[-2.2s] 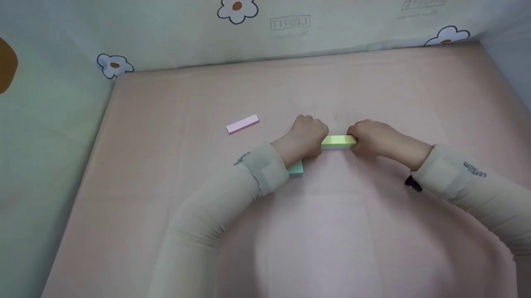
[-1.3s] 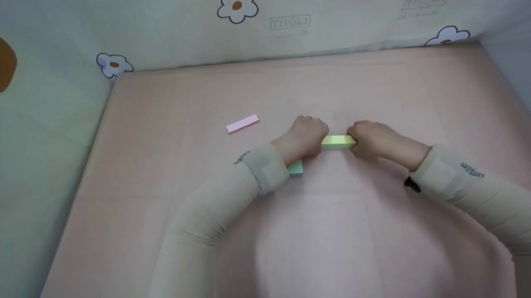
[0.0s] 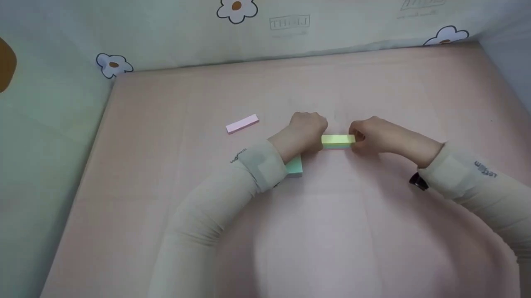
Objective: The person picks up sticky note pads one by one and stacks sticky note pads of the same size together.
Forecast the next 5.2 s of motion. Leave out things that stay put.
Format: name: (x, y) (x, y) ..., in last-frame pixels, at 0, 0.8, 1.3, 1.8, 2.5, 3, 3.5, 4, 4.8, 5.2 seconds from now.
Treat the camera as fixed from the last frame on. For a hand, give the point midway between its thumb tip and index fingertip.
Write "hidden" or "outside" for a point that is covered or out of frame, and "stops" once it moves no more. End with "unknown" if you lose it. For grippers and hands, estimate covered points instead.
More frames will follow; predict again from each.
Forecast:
narrow pink sticky note pad: (242, 124) (242, 124) (242, 124) (242, 124) (242, 124) (242, 124) (236, 127) (251, 113) (323, 146) (343, 168)
left hand: (315, 142) (303, 134) (231, 125) (227, 129) (232, 131) (229, 134) (224, 135) (241, 124) (307, 150) (326, 174)
right hand: (350, 145) (358, 136) (366, 138) (365, 141) (367, 140) (369, 140) (368, 140) (370, 138) stops

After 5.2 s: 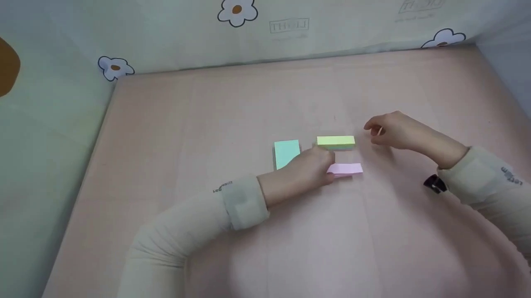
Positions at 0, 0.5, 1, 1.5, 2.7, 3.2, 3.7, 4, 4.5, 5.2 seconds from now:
narrow pink sticky note pad: (343, 169) (338, 179) (336, 178) (337, 178) (341, 157) (338, 136) (336, 138) stops
left hand: (326, 174) (322, 181) (314, 178) (265, 145) (245, 161) stops
right hand: (367, 137) (366, 140) (343, 174) (337, 181) (344, 160) (337, 139) stops

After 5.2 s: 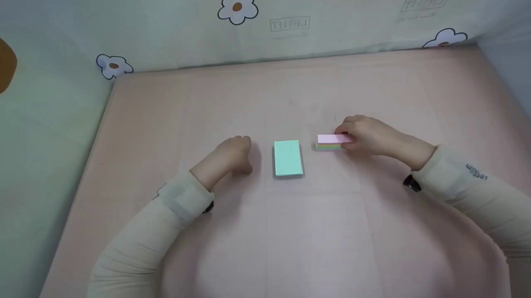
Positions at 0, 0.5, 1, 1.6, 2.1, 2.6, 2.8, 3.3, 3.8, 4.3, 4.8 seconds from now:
left hand: (244, 161) (266, 144) (314, 144) (316, 142) (316, 144) (317, 146) (316, 144) stops
right hand: (338, 142) (357, 136) (350, 142) (349, 144) (348, 145) (351, 147) stops

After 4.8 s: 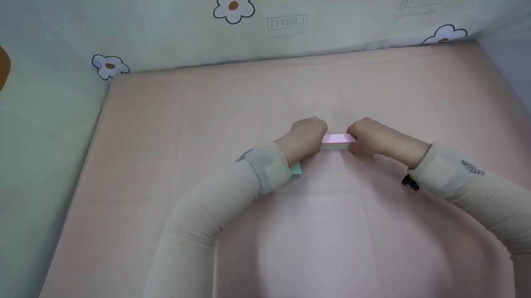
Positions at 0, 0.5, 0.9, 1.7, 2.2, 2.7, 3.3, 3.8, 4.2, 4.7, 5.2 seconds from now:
left hand: (313, 142) (315, 140) (314, 142) (312, 144) (311, 145) (311, 145) (311, 147) (308, 133) (316, 136) (326, 129) (323, 136)

